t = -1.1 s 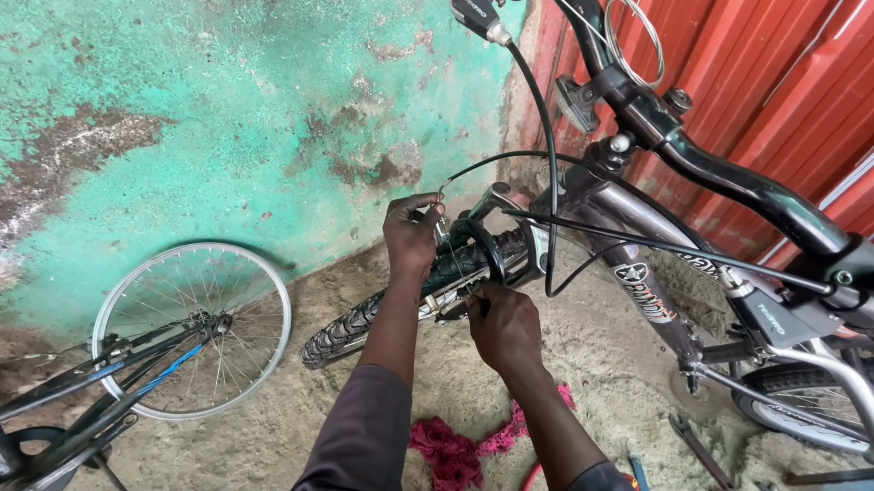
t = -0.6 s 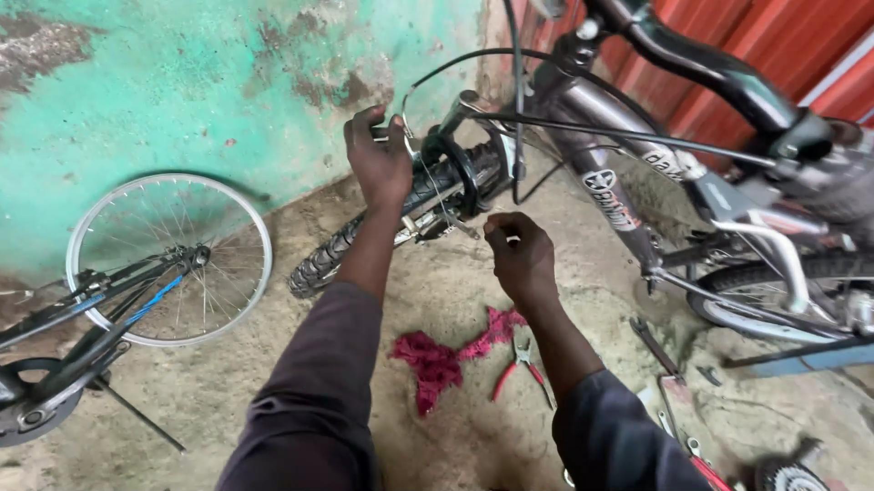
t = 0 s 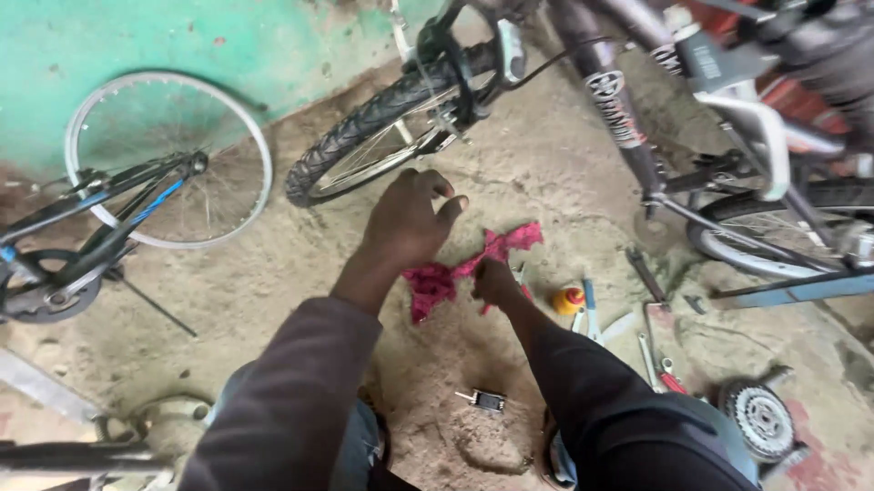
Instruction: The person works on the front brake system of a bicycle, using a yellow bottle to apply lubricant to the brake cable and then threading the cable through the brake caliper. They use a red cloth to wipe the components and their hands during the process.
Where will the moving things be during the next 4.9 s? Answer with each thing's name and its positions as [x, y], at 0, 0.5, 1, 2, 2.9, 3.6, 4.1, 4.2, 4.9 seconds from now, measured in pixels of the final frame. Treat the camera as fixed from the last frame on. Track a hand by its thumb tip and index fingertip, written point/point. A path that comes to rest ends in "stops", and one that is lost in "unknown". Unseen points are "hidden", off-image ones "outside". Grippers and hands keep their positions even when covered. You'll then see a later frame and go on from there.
red cloth: [444, 280] [444, 280] [459, 214] [492, 161] [448, 200] [468, 170] [436, 163] [434, 164] [445, 174]
left hand: [457, 203]/[449, 197] [440, 212]/[426, 201] [443, 138]/[465, 215] [509, 161]/[486, 108] [389, 103]/[422, 107] [452, 147]/[487, 168] [417, 126]/[433, 145] [409, 119]/[420, 149] [402, 111]/[438, 135]
right hand: [474, 281]/[477, 274] [427, 292]/[432, 286] [476, 181]/[474, 154] [499, 153]/[492, 139] [414, 273]/[438, 237] [460, 219]/[448, 212] [512, 148]/[511, 134] [515, 161]/[509, 162] [487, 189]/[443, 228]

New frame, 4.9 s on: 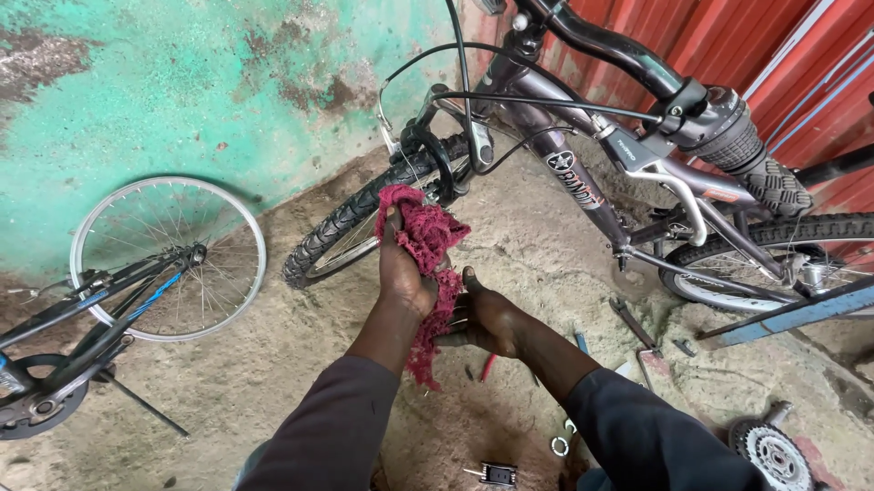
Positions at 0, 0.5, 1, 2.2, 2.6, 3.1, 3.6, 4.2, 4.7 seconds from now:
red cloth: [429, 252] [462, 242] [424, 247] [399, 234] [496, 265] [544, 262] [685, 374] outside hidden
left hand: [388, 206]/[420, 223] [490, 236]/[469, 229] [427, 238]/[425, 242] [357, 212]/[387, 211] [489, 277]/[478, 257] [519, 262]/[522, 269] [713, 381]/[698, 354] [789, 395]/[768, 374] [465, 240]/[470, 236]
right hand: [467, 263]/[432, 301] [502, 245]/[474, 242] [451, 270]/[426, 269] [447, 294]/[436, 287] [493, 259]/[493, 242] [521, 273]/[529, 237] [690, 367]/[697, 369] [784, 485]/[769, 487] [496, 303]/[489, 291]

